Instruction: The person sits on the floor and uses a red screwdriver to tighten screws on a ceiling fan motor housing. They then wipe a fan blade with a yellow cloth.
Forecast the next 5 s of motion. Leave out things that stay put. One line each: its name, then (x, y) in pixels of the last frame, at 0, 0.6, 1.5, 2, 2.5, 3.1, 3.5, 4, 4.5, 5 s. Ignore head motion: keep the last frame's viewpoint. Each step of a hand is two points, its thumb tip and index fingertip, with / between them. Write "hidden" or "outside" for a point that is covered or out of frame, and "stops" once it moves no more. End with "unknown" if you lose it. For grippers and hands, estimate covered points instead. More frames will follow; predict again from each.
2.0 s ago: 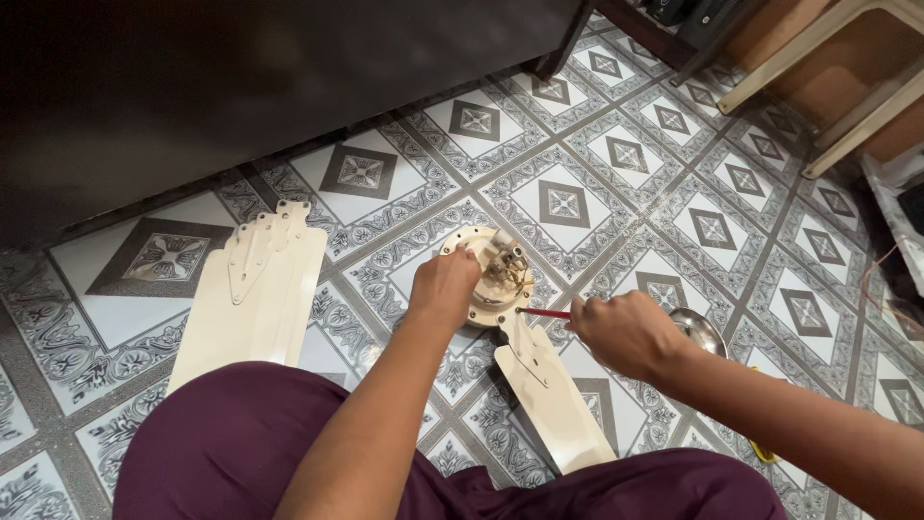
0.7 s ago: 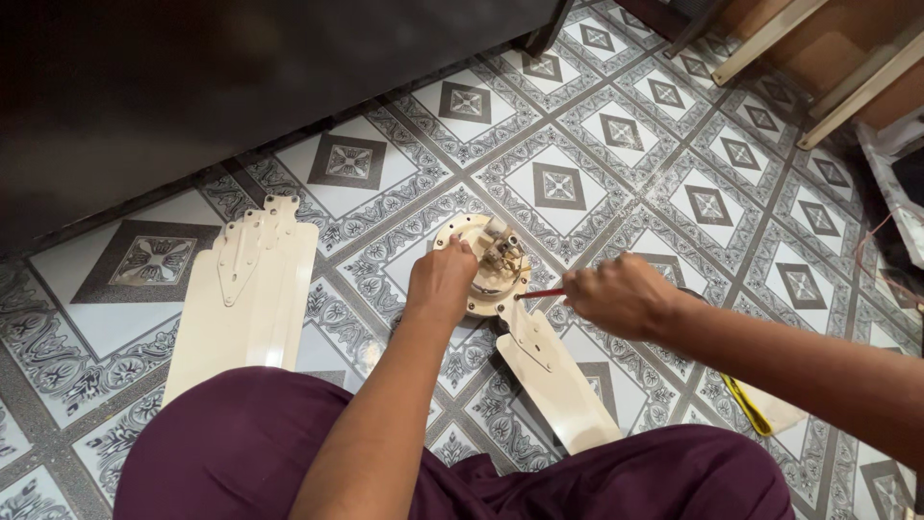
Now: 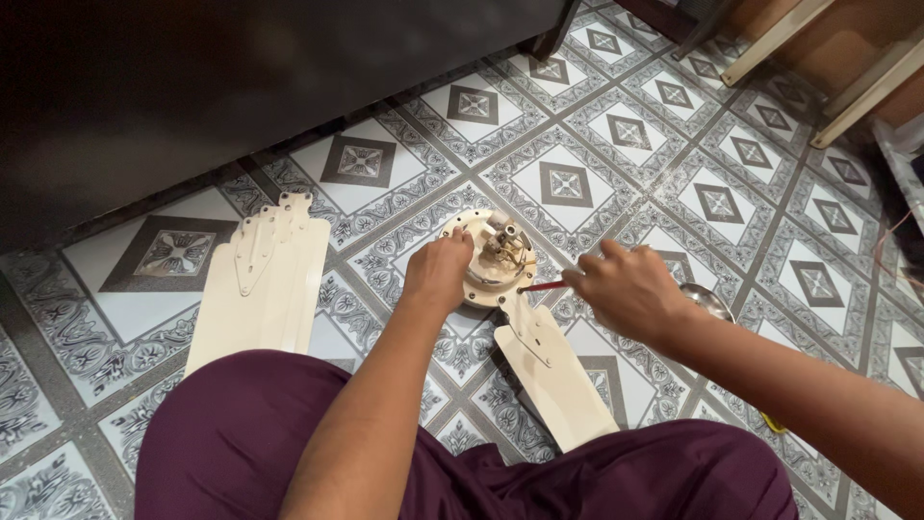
red screwdriver: (560, 285) (572, 284) (544, 290) (580, 262) (580, 275) (576, 276) (581, 273) (576, 272) (587, 268) (584, 275)
left hand: (443, 274)/(464, 229) (444, 277)/(458, 230) (450, 273)/(459, 235) (447, 275)/(454, 240) stops
right hand: (581, 284)/(563, 270) (581, 277)/(589, 277) (571, 292)/(563, 284) (590, 270)/(589, 261) (599, 274)/(603, 271) (588, 271)/(595, 271) (597, 247)/(600, 247) (584, 277)/(582, 270) (592, 272)/(597, 265) (603, 265)/(619, 273)

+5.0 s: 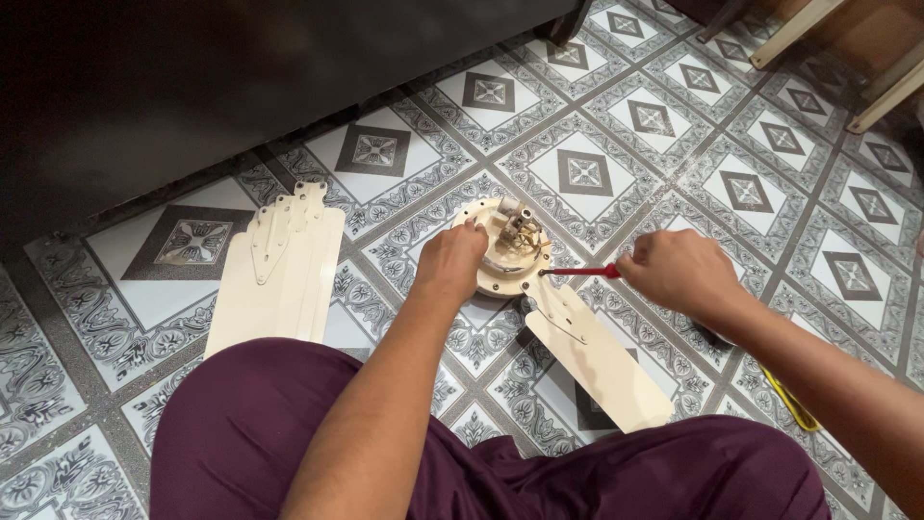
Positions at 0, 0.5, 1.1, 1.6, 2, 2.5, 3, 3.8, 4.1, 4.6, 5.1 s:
left hand: (457, 268)/(472, 239) (459, 265)/(471, 244) (458, 268)/(474, 233) (460, 267)/(474, 225) stops
right hand: (623, 261)/(640, 269) (628, 219)/(638, 217) (633, 234)/(639, 246) (614, 263)/(621, 258) (608, 280)/(599, 269) (613, 269)/(604, 253) (610, 260)/(615, 242) (610, 284)/(609, 281) (604, 279)/(601, 257) (603, 287)/(604, 266) (598, 282)/(618, 275)

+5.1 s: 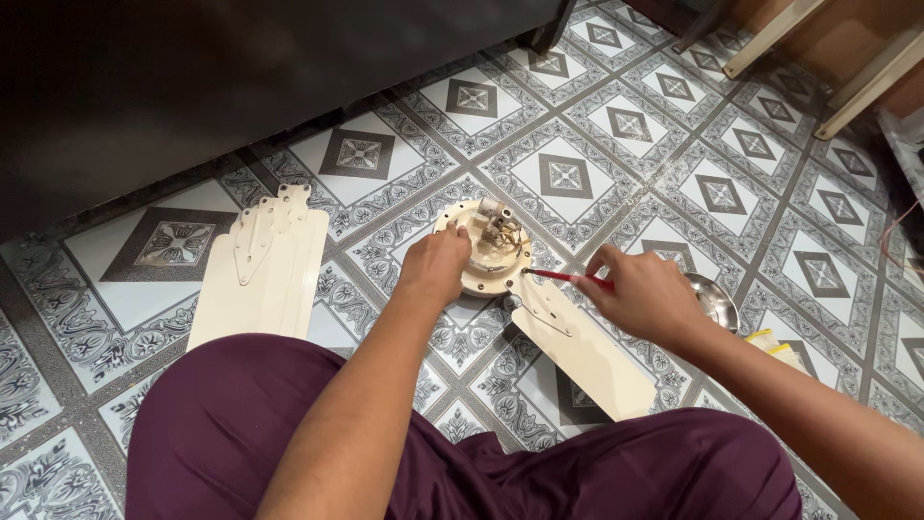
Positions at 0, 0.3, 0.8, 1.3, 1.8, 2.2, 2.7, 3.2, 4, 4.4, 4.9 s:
red screwdriver: (576, 279) (580, 278) (594, 267) (591, 266) (590, 271) (585, 275) (573, 286) (574, 284) (592, 299) (580, 284) (631, 303)
left hand: (442, 265)/(455, 225) (443, 264)/(456, 223) (445, 261)/(453, 226) (446, 258)/(458, 220) (445, 258)/(454, 223) (446, 259)/(454, 227) (447, 265)/(453, 226) (447, 262)/(454, 229) (452, 282)/(462, 221) (461, 259)/(465, 222) (471, 255)/(461, 246)
right hand: (582, 283)/(601, 276) (592, 287)/(583, 270) (610, 271)/(609, 264) (605, 273)/(606, 260) (606, 276)/(606, 265) (598, 264)/(603, 272) (585, 293)/(599, 285) (577, 297)/(581, 284) (599, 317)/(604, 293) (589, 295)/(591, 279) (541, 264)/(549, 259)

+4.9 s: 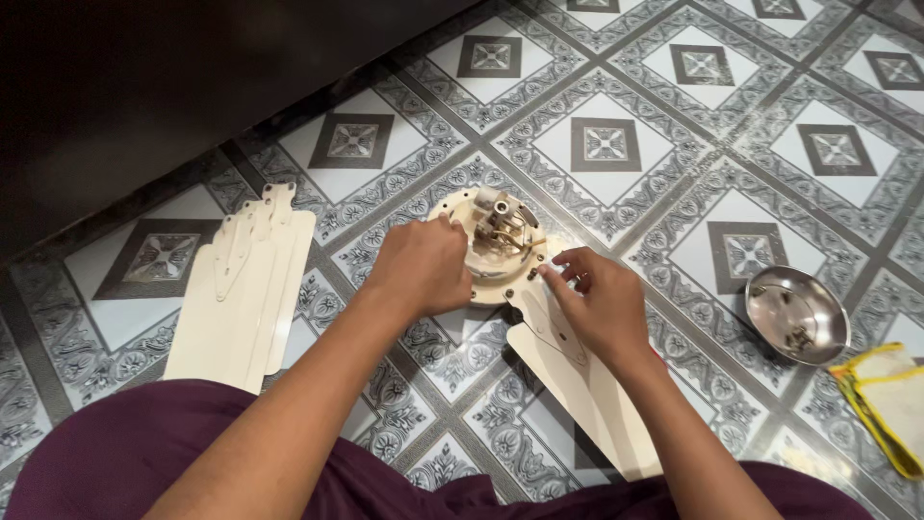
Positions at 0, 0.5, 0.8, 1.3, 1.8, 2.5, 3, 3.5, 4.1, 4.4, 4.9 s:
red screwdriver: (657, 354) (657, 354) (657, 354) (657, 354) (657, 354) (657, 354) (657, 354) (651, 325) (638, 316) (672, 304) (493, 289)
round cream fan motor housing: (489, 244) (487, 245) (488, 244) (496, 240) (496, 240) (496, 240) (496, 240) (496, 240) (479, 245) (464, 246) (454, 249)
small dark screw: (533, 273) (526, 281) (550, 262) (650, 290) (779, 293) (796, 306) hidden hidden hidden hidden hidden
left hand: (452, 268)/(443, 255) (452, 270)/(443, 260) (453, 268)/(443, 261) (469, 308)/(474, 232) (629, 329)/(638, 280) (731, 339)/(745, 301) (618, 338)/(634, 303) (463, 338)/(492, 286) (452, 323)/(480, 301) (442, 335)/(466, 318) (444, 350)/(462, 328)
right hand: (544, 272)/(559, 265) (528, 287)/(529, 275) (557, 270)/(555, 259) (665, 300)/(652, 286) (777, 303)/(775, 290) (794, 310)/(796, 303) (746, 315)/(743, 298) (642, 337)/(642, 310) (651, 336)/(666, 316) (685, 286)/(692, 278) (546, 256)/(569, 256)

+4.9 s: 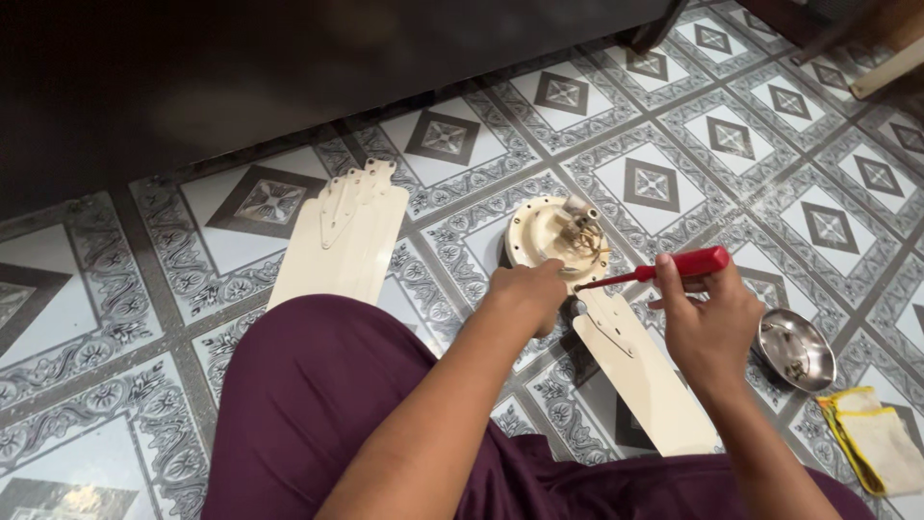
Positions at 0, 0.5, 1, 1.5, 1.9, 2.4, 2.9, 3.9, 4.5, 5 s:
red screwdriver: (653, 272) (634, 267) (662, 238) (643, 252) (647, 251) (666, 245) (693, 255) (677, 285) stops
cream fan blade: (642, 374) (642, 374) (642, 374) (642, 374) (642, 374) (652, 317) (669, 362) (685, 353) stops
left hand: (531, 327)/(544, 312) (548, 298)/(566, 284) (667, 258)/(671, 202) (664, 263)/(628, 252) (655, 277)/(651, 246) (582, 306)/(570, 294) (559, 300)/(558, 296) (536, 285)/(548, 286) (536, 293)/(552, 289) (535, 294)/(548, 290)
right hand: (663, 259)/(674, 263) (639, 263)/(651, 257) (653, 261)/(675, 226) (627, 278)/(627, 274) (634, 267)/(624, 255) (638, 253)/(639, 247) (709, 234)/(681, 256) (661, 288)/(666, 293) (697, 263)/(673, 290) (687, 259)/(668, 274)

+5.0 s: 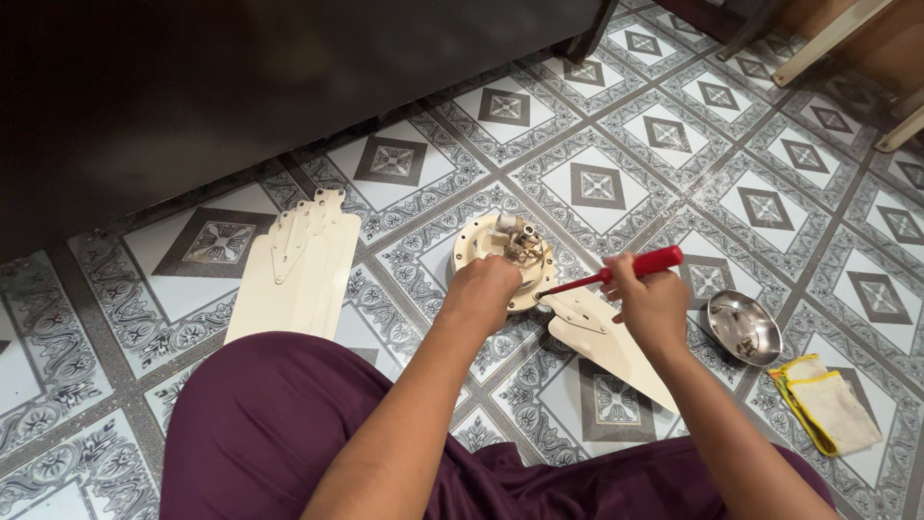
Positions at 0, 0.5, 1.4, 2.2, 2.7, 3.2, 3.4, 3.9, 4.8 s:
red screwdriver: (614, 273) (593, 261) (589, 299) (592, 274) (601, 279) (595, 286) (586, 289) (588, 279) (592, 280)
left hand: (487, 300)/(499, 295) (490, 295)/(510, 288) (488, 305)/(506, 299) (488, 328)/(522, 273) (489, 327)/(524, 276) (486, 327)/(524, 276) (487, 325)/(524, 275) (488, 322)/(523, 276) (491, 318)/(523, 278)
right hand: (620, 251)/(607, 267) (585, 265)/(589, 266) (606, 292)/(621, 291) (588, 266)/(600, 259) (605, 267)/(593, 261) (605, 288)/(597, 275) (605, 308)/(602, 284) (603, 279)/(604, 267) (606, 274)/(610, 263)

